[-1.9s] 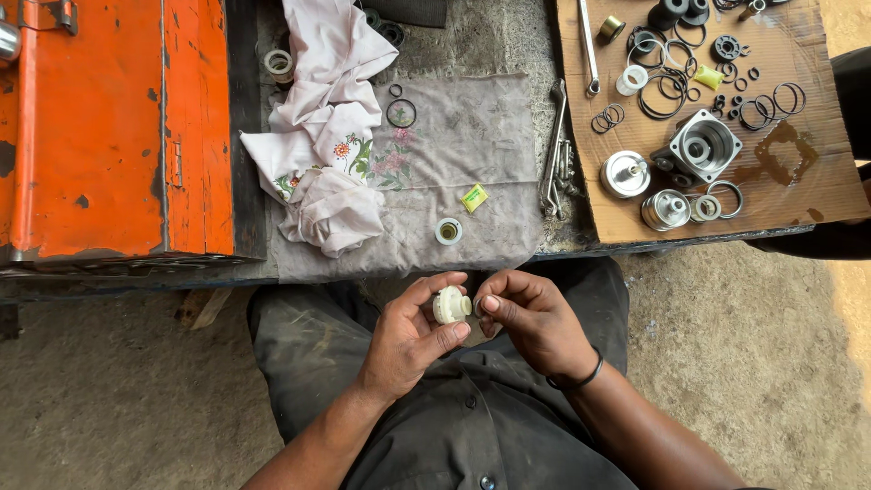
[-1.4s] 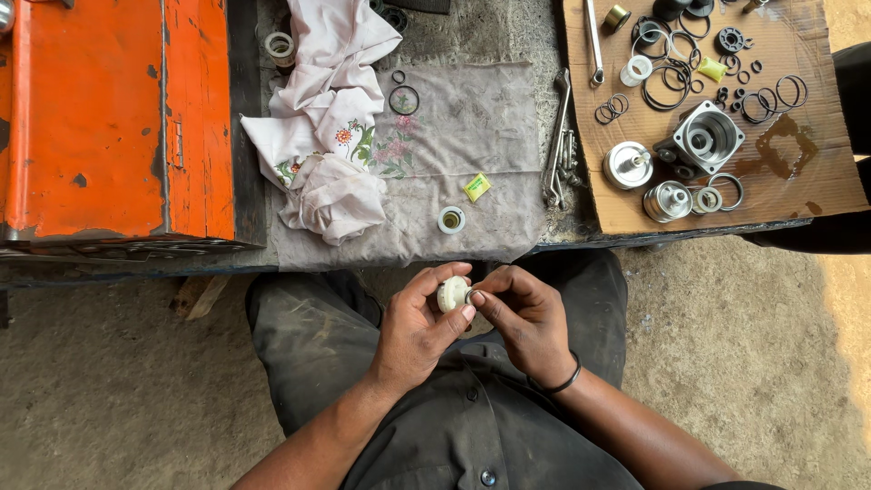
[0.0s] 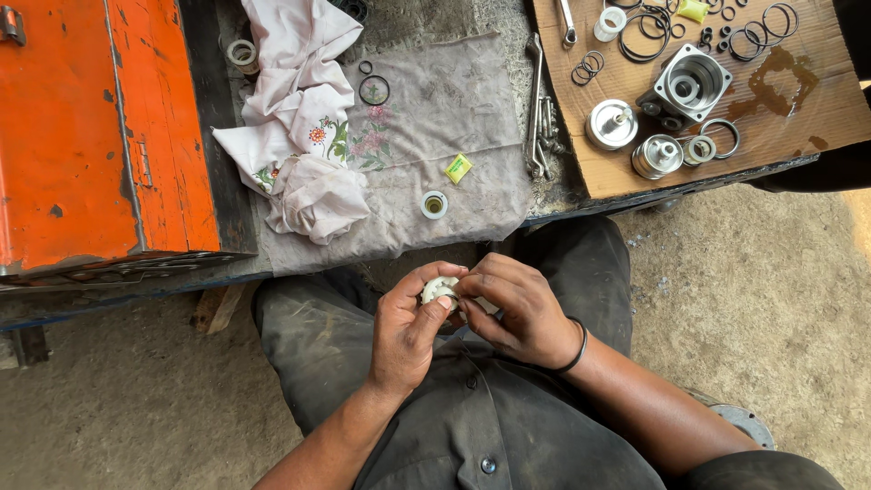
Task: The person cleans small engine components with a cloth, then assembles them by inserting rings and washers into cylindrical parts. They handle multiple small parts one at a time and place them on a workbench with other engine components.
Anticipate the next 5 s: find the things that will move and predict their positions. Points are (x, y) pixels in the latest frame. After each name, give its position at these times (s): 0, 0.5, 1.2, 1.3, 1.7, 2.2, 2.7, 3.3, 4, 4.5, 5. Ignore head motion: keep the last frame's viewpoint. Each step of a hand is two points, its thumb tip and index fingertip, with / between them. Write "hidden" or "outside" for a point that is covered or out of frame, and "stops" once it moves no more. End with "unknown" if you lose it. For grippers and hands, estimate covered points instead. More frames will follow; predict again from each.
white plastic valve piston: (438, 290) (436, 285) (439, 285) (440, 285) (448, 286) (448, 284) (456, 283) (461, 291) (463, 294) (463, 270) (479, 287)
small black O-ring: (453, 294) (451, 291) (455, 294) (454, 294) (455, 290) (449, 287) (458, 286) (462, 287) (464, 293) (477, 274) (491, 281)
left hand: (448, 299)/(459, 275) (446, 290)/(452, 260) (453, 304)/(438, 242) (457, 306)/(440, 243) (453, 296)/(463, 260) (452, 293)/(464, 261) (458, 292)/(469, 255) (457, 288)/(473, 263) (456, 286)/(472, 278) (466, 288)/(464, 241) (474, 301)/(486, 267)
right hand: (464, 309)/(463, 293) (451, 311)/(457, 289) (457, 296)/(458, 285) (458, 296)/(461, 287) (462, 294)/(468, 290) (459, 299)/(470, 290) (471, 285)/(479, 285) (473, 279)/(476, 275) (471, 279)/(480, 273) (473, 285)/(479, 263) (491, 288)/(489, 276)

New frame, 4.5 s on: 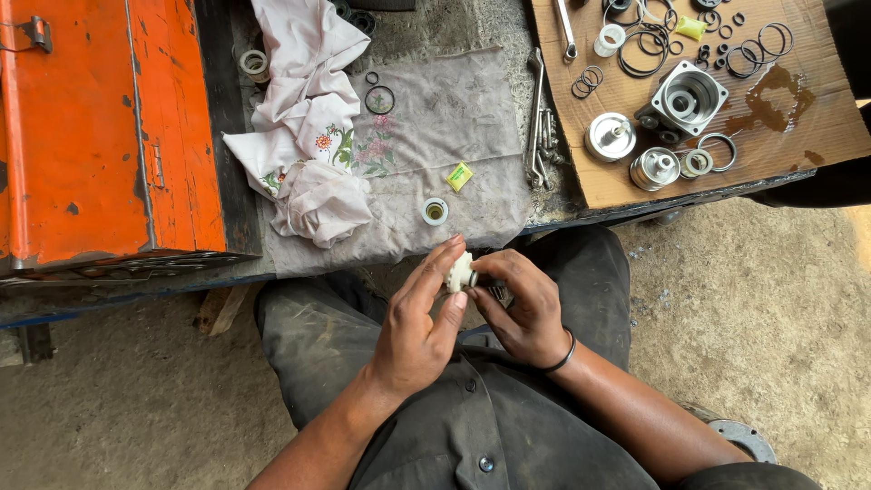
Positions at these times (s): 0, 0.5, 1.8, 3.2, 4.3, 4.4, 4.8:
white plastic valve piston: (460, 274) (475, 291) (462, 295) (445, 291) (445, 294) (444, 294) (437, 293)
small black O-ring: (474, 278) (487, 285) (476, 293) (460, 291) (460, 295) (460, 294) (453, 295)
left hand: (462, 292)/(461, 246) (470, 304)/(482, 270) (467, 314)/(463, 276) (452, 307)/(446, 273) (447, 302)/(444, 275) (446, 303)/(443, 274) (439, 305)/(436, 272)
right hand: (469, 289)/(475, 267) (487, 292)/(486, 281) (478, 272)/(478, 282) (460, 303)/(458, 285) (458, 311)/(456, 288) stops

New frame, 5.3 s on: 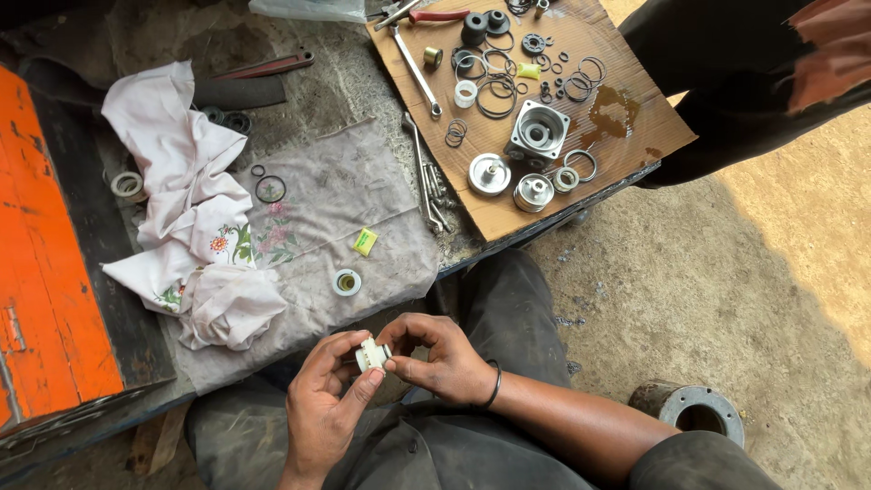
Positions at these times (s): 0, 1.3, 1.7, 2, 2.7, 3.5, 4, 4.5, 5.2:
white plastic valve piston: (372, 357) (400, 309) (396, 313) (394, 319) (389, 323) (378, 337) (381, 341) (385, 344) (373, 358)
small black O-ring: (386, 351) (414, 307) (411, 310) (408, 315) (404, 319) (388, 331) (393, 343) (394, 345) (378, 348)
left hand: (377, 371)/(366, 335) (394, 325)/(384, 297) (397, 324)/(387, 299) (397, 332)/(385, 304) (394, 332)/(384, 304) (393, 341)/(380, 314) (390, 346)/(383, 323) (395, 350)/(386, 331) (384, 358)/(377, 341)
right hand: (385, 366)/(382, 348) (420, 312)/(414, 293) (413, 318)/(408, 303) (408, 319)/(403, 310) (405, 331)/(399, 313) (397, 346)/(388, 322) (398, 350)/(393, 334) (406, 354)/(393, 335) (386, 368)/(383, 352)

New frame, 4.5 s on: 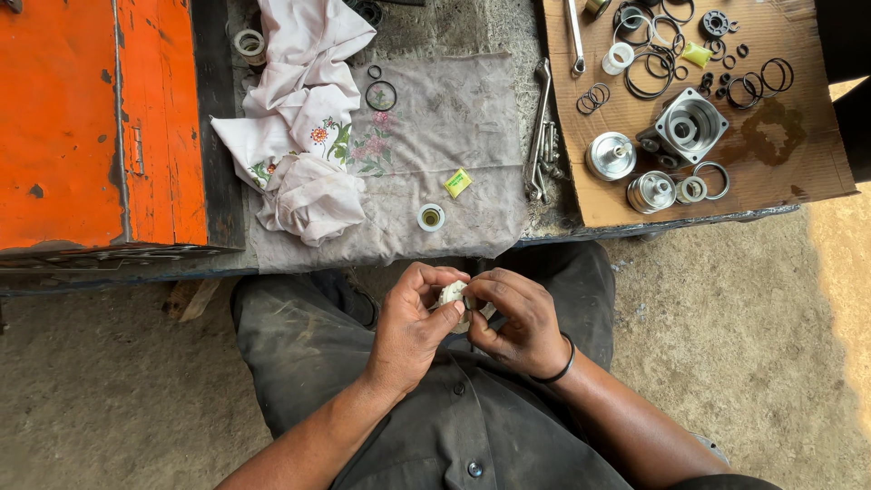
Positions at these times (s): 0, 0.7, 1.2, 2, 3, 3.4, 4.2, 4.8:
white plastic valve piston: (452, 295) (436, 304) (441, 301) (472, 297) (481, 282) (478, 283) (454, 271) (447, 296)
small black O-ring: hidden hidden hidden hidden hidden hidden (469, 264) (457, 288)
left hand: (461, 305)/(457, 282) (445, 308)/(445, 290) (447, 303)/(445, 289) (476, 296)/(483, 277) (486, 282)/(494, 270) (485, 280)/(493, 269) (470, 286)/(468, 246) (452, 294)/(463, 275)
right hand: (472, 313)/(470, 291) (450, 319)/(456, 304) (464, 314)/(461, 300) (713, 69)/(713, 69) (624, 3)/outside outside (481, 260)/(480, 262) (470, 288)/(467, 284)

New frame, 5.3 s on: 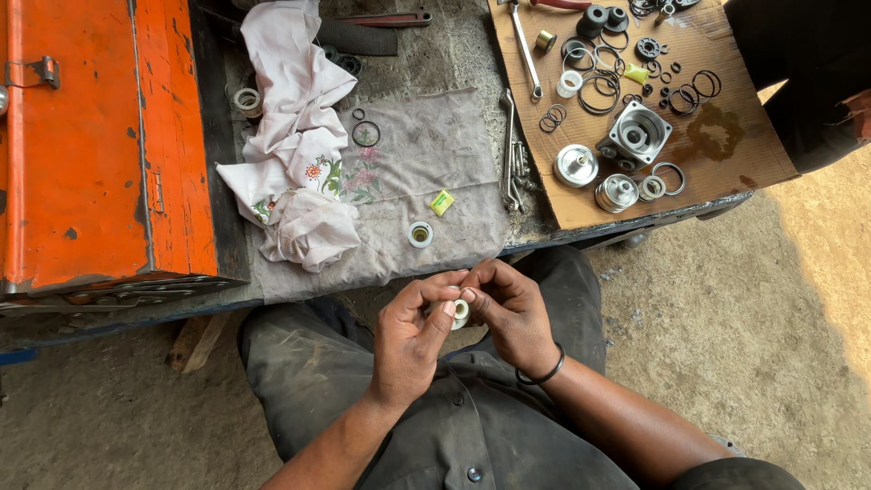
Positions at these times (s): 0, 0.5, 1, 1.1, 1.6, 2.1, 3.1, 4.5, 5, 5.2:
white plastic valve piston: (457, 313) (448, 300) (452, 304) (451, 303) (451, 300) (439, 295) (463, 240) (431, 290) (451, 293) (457, 298)
small black O-ring: (460, 309) (461, 299) (464, 300) (463, 301) (461, 293) (456, 295) (475, 239) (444, 285) (462, 291) (470, 297)
left hand: (452, 303)/(459, 295) (451, 314)/(453, 274) (455, 318)/(455, 278) (456, 316)/(456, 278) (454, 314)/(452, 275) (450, 307)/(440, 272) (411, 281)/(412, 272) (438, 305)/(430, 269) (456, 304)/(449, 273) (461, 309)/(457, 277)
right hand: (467, 290)/(466, 290) (455, 312)/(459, 285) (460, 314)/(461, 290) (459, 313)/(461, 289) (466, 298)/(459, 285) (462, 304)/(456, 284) (470, 248)/(474, 234) (589, 128)/(588, 130) (629, 51)/(630, 46) (614, 70)/(619, 54)

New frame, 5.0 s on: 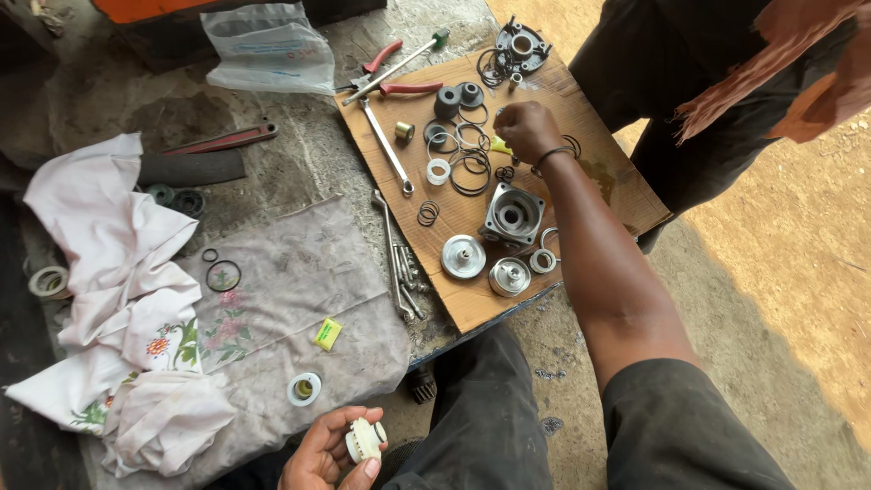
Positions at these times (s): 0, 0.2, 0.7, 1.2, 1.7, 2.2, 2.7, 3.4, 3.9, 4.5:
white plastic valve piston: (363, 440) (374, 438) (382, 423) (375, 418) (371, 418) (371, 416) (351, 431) (339, 473) (343, 486) outside
small black O-ring: (377, 433) (389, 432) (396, 416) (389, 410) (385, 410) (385, 410) (360, 420) (349, 480) (352, 479) (356, 486)
large black O-ring: hidden hidden hidden hidden hidden (503, 120) (370, 439) outside outside outside
left hand: (371, 455)/(359, 411) (381, 454)/(371, 409) (389, 445)/(380, 398) (390, 439)/(375, 395) (389, 437)/(374, 393) (385, 434)/(367, 387) (354, 450)/(347, 404) (323, 487)/(339, 453) (313, 487)/(346, 442) outside/(349, 449)
right hand: (494, 128)/(494, 122) (485, 146)/(486, 129) (499, 141)/(494, 136) (486, 153)/(492, 143) (493, 139)/(500, 136) (509, 112)/(505, 105) (382, 420)/(379, 409) (360, 476)/(355, 468) (359, 487)/(351, 478) (360, 483)/(356, 475)

